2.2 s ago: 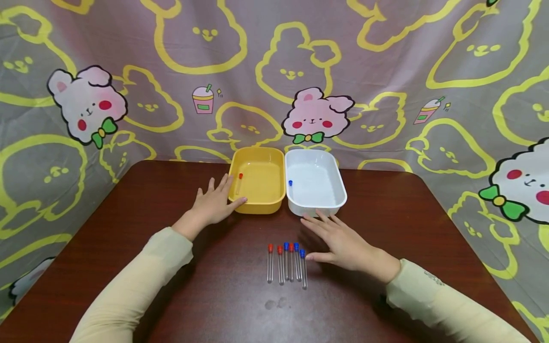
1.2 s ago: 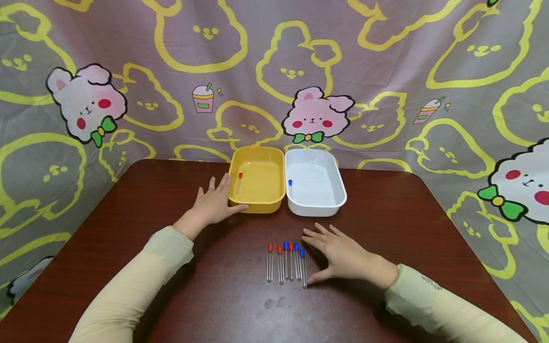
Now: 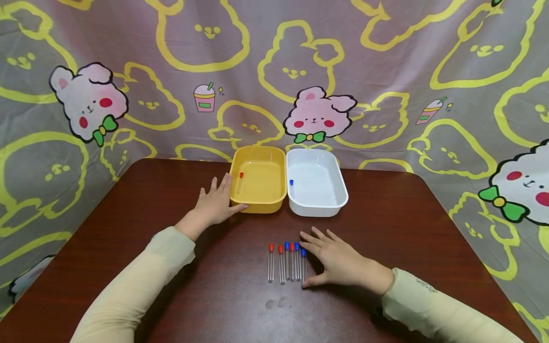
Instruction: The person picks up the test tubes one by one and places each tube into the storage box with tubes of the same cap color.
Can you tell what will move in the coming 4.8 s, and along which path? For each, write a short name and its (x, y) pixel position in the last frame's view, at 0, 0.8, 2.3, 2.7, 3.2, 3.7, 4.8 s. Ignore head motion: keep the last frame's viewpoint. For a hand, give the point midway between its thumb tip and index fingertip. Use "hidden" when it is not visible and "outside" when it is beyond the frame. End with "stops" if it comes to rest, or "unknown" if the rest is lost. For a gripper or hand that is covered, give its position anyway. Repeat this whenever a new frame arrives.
test tube with blue cap: (303, 268) (304, 267) (305, 252) (306, 240) (308, 224) (313, 212) (307, 196)
right hand: (301, 264) (303, 267) (304, 250) (306, 238) (306, 223) (312, 211) (306, 195)

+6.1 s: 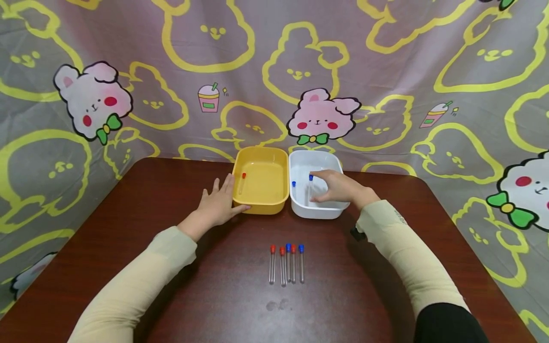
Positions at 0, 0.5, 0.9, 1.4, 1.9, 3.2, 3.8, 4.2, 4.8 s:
test tube with blue cap: (310, 188) (306, 190) (305, 191) (303, 192) (300, 192) stops
right hand: (310, 187) (308, 189) (306, 191) (302, 191) (300, 191) (299, 192) (301, 187) (302, 186) (305, 185)

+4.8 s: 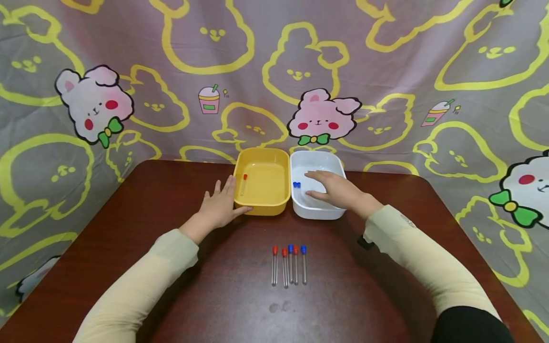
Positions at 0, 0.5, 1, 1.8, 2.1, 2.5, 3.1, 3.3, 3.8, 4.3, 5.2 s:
test tube with blue cap: (304, 265) (304, 265) (304, 265) (304, 265) (304, 265) (304, 265) (304, 266) (304, 266) (304, 267) (305, 262) (309, 247)
right hand: (306, 185) (312, 189) (319, 199) (310, 236) (309, 248) (306, 259) (304, 264) (304, 265) (303, 266) (306, 261) (309, 247)

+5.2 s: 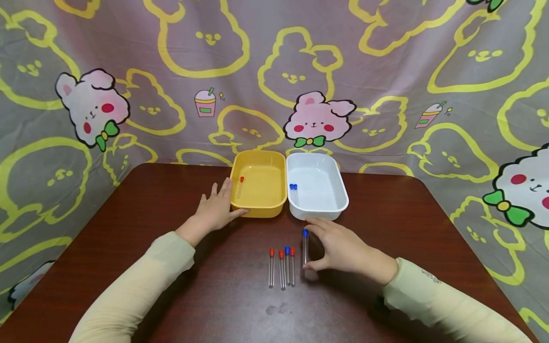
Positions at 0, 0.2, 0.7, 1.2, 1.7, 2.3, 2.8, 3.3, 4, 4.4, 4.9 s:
test tube with blue cap: (305, 248) (307, 244) (310, 233) (314, 225) (313, 218) (312, 211) (312, 199) (311, 194) (305, 195) stops
right hand: (306, 247) (307, 242) (310, 233) (314, 224) unknown

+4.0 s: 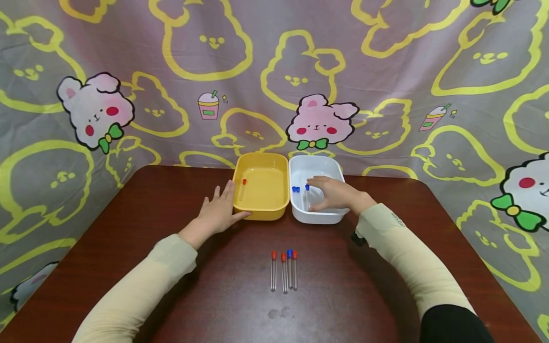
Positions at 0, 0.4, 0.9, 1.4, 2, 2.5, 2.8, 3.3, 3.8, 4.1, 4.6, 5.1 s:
right hand: (308, 197) (307, 198) (307, 196) (305, 197) (305, 197) (305, 196) (305, 194) (307, 188) (304, 189) (302, 195) (303, 204) (303, 224)

